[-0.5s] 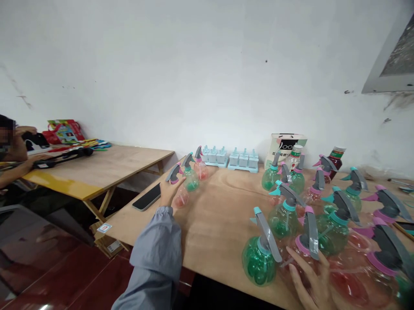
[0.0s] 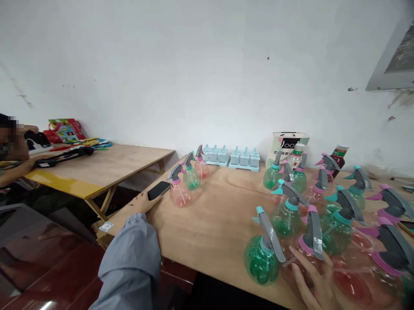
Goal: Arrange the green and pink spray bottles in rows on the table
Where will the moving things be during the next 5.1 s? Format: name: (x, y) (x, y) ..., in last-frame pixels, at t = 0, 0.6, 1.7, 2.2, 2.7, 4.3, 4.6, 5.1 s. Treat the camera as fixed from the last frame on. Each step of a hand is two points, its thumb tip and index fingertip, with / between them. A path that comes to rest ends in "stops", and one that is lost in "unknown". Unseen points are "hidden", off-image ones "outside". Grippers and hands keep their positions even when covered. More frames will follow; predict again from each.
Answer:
green spray bottle: (263, 252) (263, 252) (233, 229) (230, 223) (223, 224) (162, 207) stops
pink spray bottle: (307, 253) (307, 253) (307, 253) (307, 253) (307, 253) (279, 244) (273, 238) (238, 209)
left hand: (163, 195)/(149, 192) (162, 182)/(145, 173) (238, 200)/(236, 195) (230, 196)/(229, 198) (228, 197)/(226, 194) unknown
right hand: (296, 270)/(290, 250) (295, 270)/(289, 250) (297, 269)/(290, 250) (296, 270)/(290, 250) (297, 270)/(290, 250) (284, 267)/(291, 241) (271, 267)/(273, 239) (301, 249)/(295, 230)

